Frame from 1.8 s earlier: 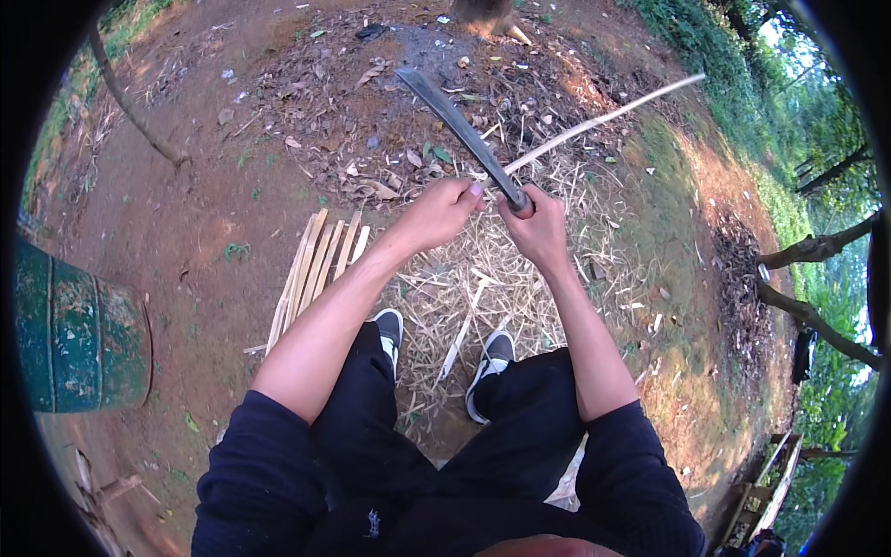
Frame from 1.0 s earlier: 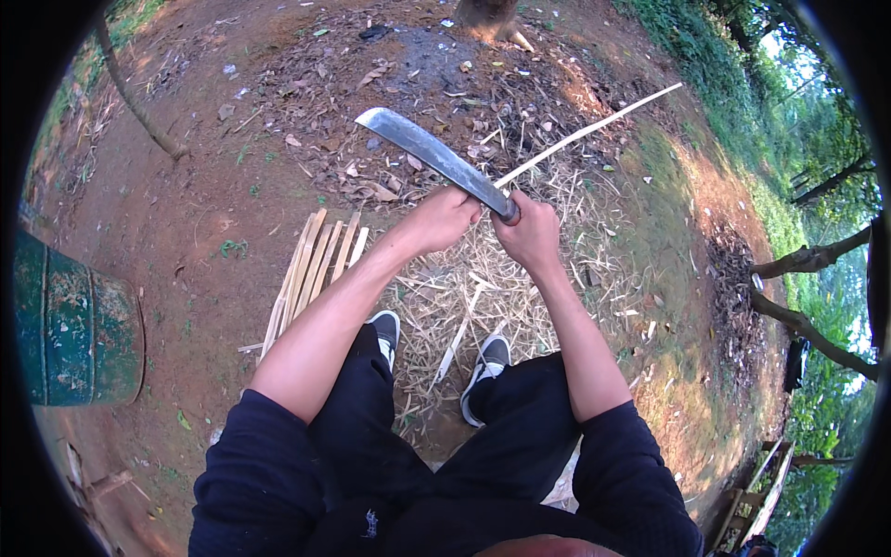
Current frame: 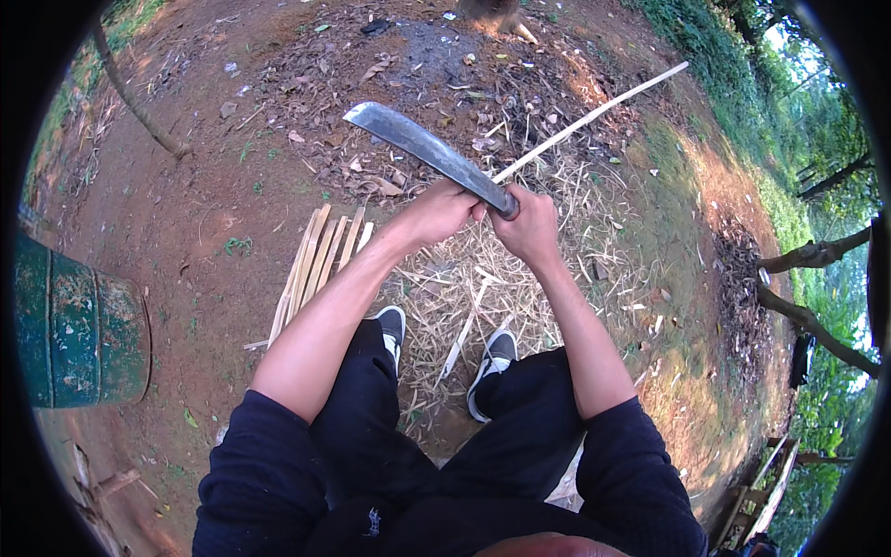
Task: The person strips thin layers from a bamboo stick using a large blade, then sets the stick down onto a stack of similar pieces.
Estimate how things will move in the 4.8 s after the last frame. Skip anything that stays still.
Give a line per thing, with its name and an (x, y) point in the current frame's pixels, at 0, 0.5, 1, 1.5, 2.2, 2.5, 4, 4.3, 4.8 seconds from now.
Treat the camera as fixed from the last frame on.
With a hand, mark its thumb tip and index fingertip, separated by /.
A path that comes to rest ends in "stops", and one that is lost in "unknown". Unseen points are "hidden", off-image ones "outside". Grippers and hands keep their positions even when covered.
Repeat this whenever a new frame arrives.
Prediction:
large steel machete: (441, 156) (516, 133) (450, 149) (549, 130) (481, 143) (509, 130) (494, 151) (464, 162) (458, 174)
long thin bamboo stick: (479, 191) (474, 180) (481, 187) (468, 194) (466, 189) (471, 186) (426, 199) (420, 212) (428, 212)
left hand: (485, 192)/(478, 213) (474, 178)/(465, 210) (481, 182)/(479, 209) (468, 191)/(457, 216) (469, 185)/(459, 212) (466, 191)/(456, 215) (413, 205)/(394, 230) (407, 219)/(389, 238) (414, 216)/(395, 237)
right hand: (497, 204)/(505, 209) (547, 191)/(555, 198) (501, 204)/(508, 209) (564, 192)/(567, 198) (521, 200)/(532, 208) (537, 192)/(545, 197) (539, 197)/(548, 204) (531, 199)/(539, 205) (519, 211)/(526, 215)

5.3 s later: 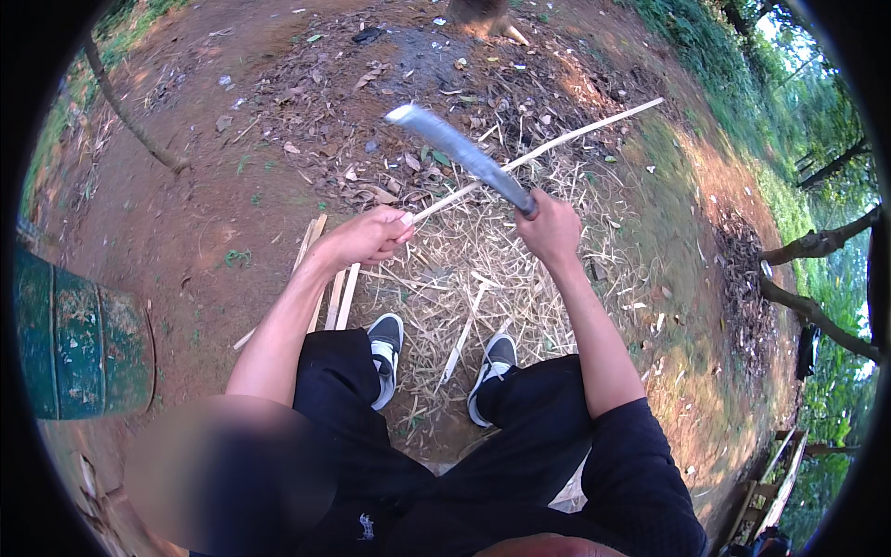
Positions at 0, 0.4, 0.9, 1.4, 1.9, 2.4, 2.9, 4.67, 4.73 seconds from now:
large steel machete: (472, 155) (534, 144) (549, 143) (523, 151) (569, 141) (502, 152) (422, 188) (449, 162) (452, 161)
long thin bamboo stick: (423, 213) (425, 209) (422, 215) (420, 218) (411, 223) (416, 211) (450, 211) (479, 196) (479, 193)
left hand: (413, 218)/(397, 240) (413, 213)/(395, 236) (412, 220)/(393, 242) (409, 225)/(390, 244) (397, 228)/(380, 248) (407, 216)/(393, 238) (443, 214)/(430, 236) (482, 202)/(487, 212) (479, 199)/(484, 209)
right hand: (523, 208)/(532, 210) (552, 206)/(557, 213) (560, 207)/(566, 212) (549, 209)/(556, 216) (566, 201)/(571, 207) (539, 211)/(545, 217) (490, 230)/(501, 234) (504, 212)/(514, 215) (510, 209)/(521, 212)

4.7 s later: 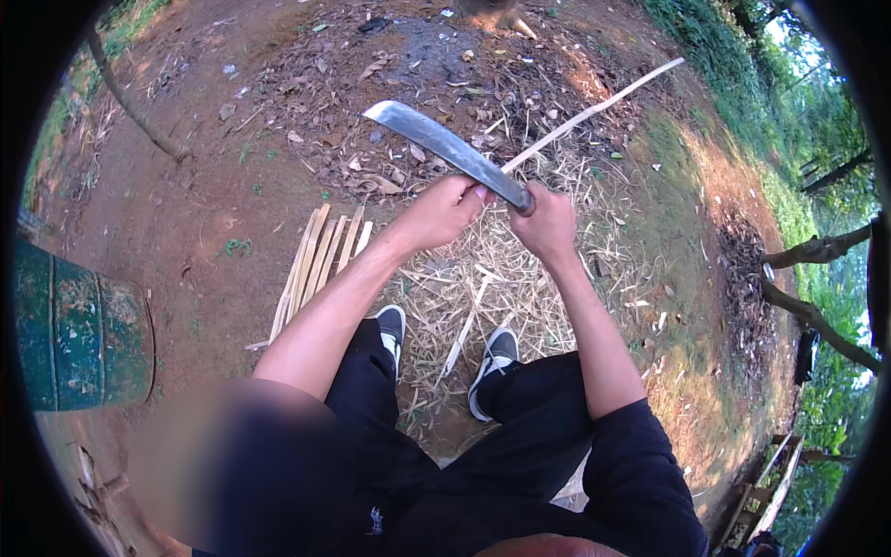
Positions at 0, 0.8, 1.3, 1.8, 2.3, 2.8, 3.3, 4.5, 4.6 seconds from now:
large steel machete: (458, 152) (564, 139) (542, 149) (547, 147) (598, 145) (419, 150) (491, 131) (597, 142) (592, 141)
long thin bamboo stick: (486, 185) (469, 196) (445, 196) (431, 199) (412, 190) (453, 190) (448, 180) (466, 176) (464, 176)
left hand: (486, 191)/(490, 201) (470, 198)/(469, 211) (440, 200)/(439, 210) (425, 200)/(424, 209) (413, 194)/(414, 203) (448, 195)/(455, 201) (450, 186)/(454, 191) (464, 180)/(466, 185) (467, 178)/(469, 186)
right hand: (516, 202)/(526, 205) (580, 194)/(590, 197) (573, 201)/(581, 202) (583, 206)/(589, 205) (587, 201)/(590, 212) (468, 209)/(478, 215) (517, 193)/(521, 201) (569, 196)/(574, 210) (567, 194)/(572, 207)

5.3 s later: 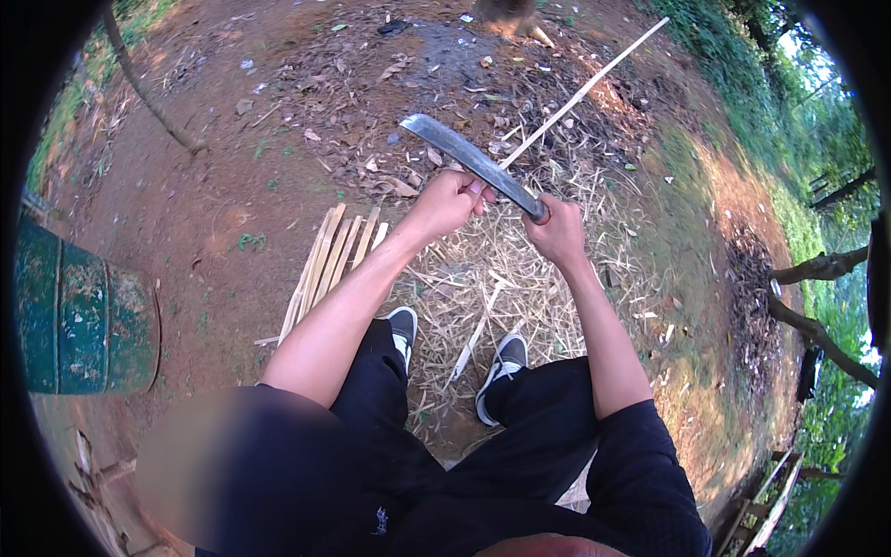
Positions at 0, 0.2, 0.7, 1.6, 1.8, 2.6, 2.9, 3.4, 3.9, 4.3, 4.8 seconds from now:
large steel machete: (480, 164) (473, 166) (453, 172) (484, 154) (611, 136) (494, 157) (607, 154) (453, 171) (484, 156) (525, 136) (475, 170)
left hand: (479, 185)/(489, 201) (480, 188)/(489, 201) (493, 199)/(495, 204) (499, 187)/(502, 199) (477, 186)/(476, 204) (475, 183)/(481, 204) (465, 172)/(478, 191) (479, 202)/(483, 205) (485, 191)/(490, 202) stops
right hand: (530, 210)/(540, 216) (528, 210)/(540, 213) (518, 212)/(525, 215) (546, 199)/(554, 199) (608, 197)/(612, 208) (533, 211)/(534, 216) (568, 197)/(571, 211) (509, 219)/(519, 223) (532, 204)/(538, 210) (543, 204)/(546, 211) (537, 214)/(540, 217)

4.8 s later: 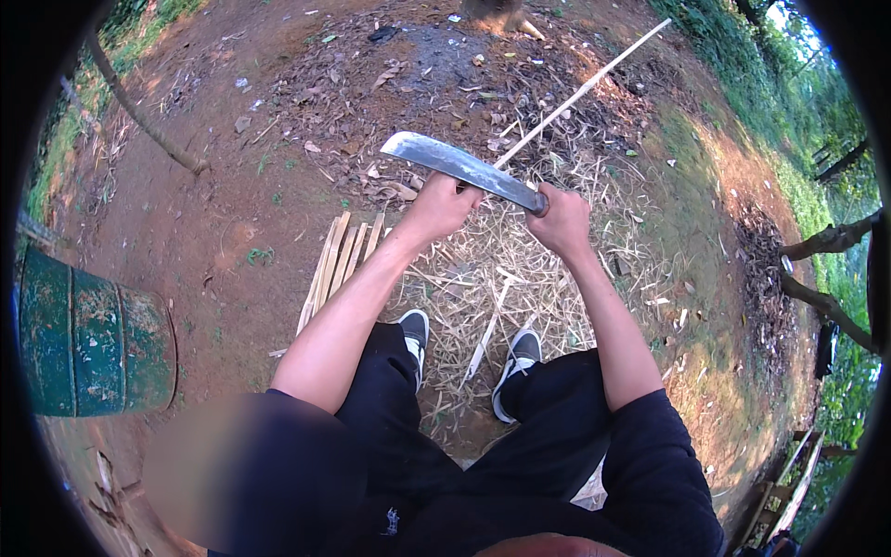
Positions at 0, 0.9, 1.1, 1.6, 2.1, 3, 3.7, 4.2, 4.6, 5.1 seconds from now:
large steel machete: (471, 168) (456, 154) (467, 161) (488, 167) (663, 153) (470, 161) (586, 118) (475, 160) (622, 138) (470, 156)
long thin bamboo stick: (483, 180) (493, 185) (487, 177) (485, 171) (458, 169) (485, 183) (453, 174) (472, 181) (450, 181) (473, 183)
left hand: (483, 184)/(481, 193) (492, 191)/(495, 201) (488, 185)/(489, 196) (486, 181)/(489, 194) (448, 179)/(456, 192) (484, 185)/(490, 197) (453, 180)/(463, 187) (469, 187)/(477, 197) (447, 188)/(456, 195) (471, 188)/(478, 197)
right hand: (536, 207)/(540, 211) (512, 207)/(521, 205) (527, 205)/(536, 207) (553, 203)/(560, 205) (637, 202)/(638, 213) (535, 203)/(545, 206) (588, 189)/(588, 196) (536, 208)/(542, 209) (607, 194)/(609, 202) (530, 202)/(542, 208)

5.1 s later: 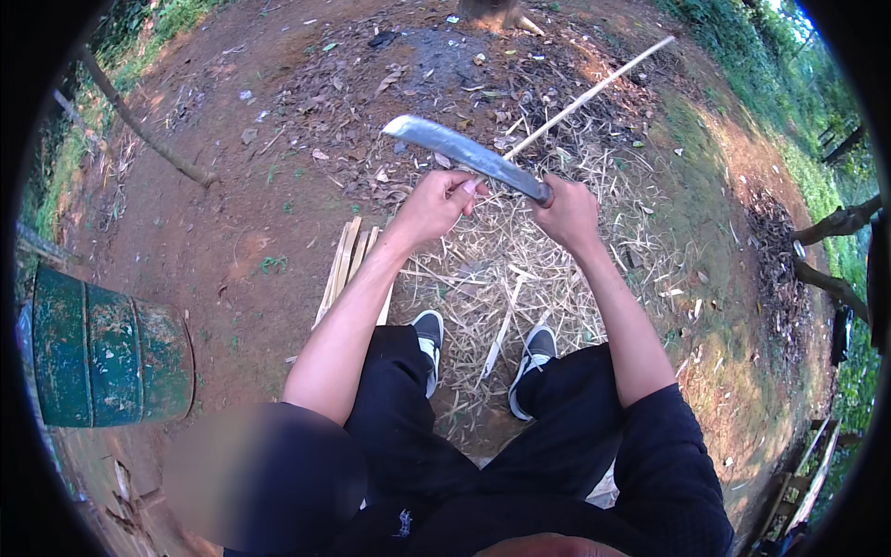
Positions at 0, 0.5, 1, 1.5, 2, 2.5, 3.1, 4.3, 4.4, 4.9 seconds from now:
large steel machete: (473, 155) (641, 137) (495, 134) (464, 144) (479, 139) (547, 113) (463, 151) (594, 122) (607, 112) (566, 128)
long thin bamboo stick: (477, 181) (445, 184) (460, 180) (454, 184) (450, 186) (442, 179) (481, 176) stops
left hand: (476, 186)/(484, 195) (441, 188)/(451, 197) (454, 185)/(466, 191) (450, 186)/(460, 195) (445, 192)/(456, 195) (437, 185)/(448, 190) (485, 176)/(484, 189) (476, 183)/(481, 191) (477, 179)/(481, 186) (469, 182)/(475, 192)
right hand: (536, 197)/(548, 202) (620, 188)/(623, 199) (531, 192)/(541, 200) (508, 193)/(520, 198) (522, 189)/(531, 192) (568, 177)/(569, 181) (526, 194)/(535, 197) (598, 186)/(599, 194) (601, 181)/(601, 191) (577, 190)/(581, 195)

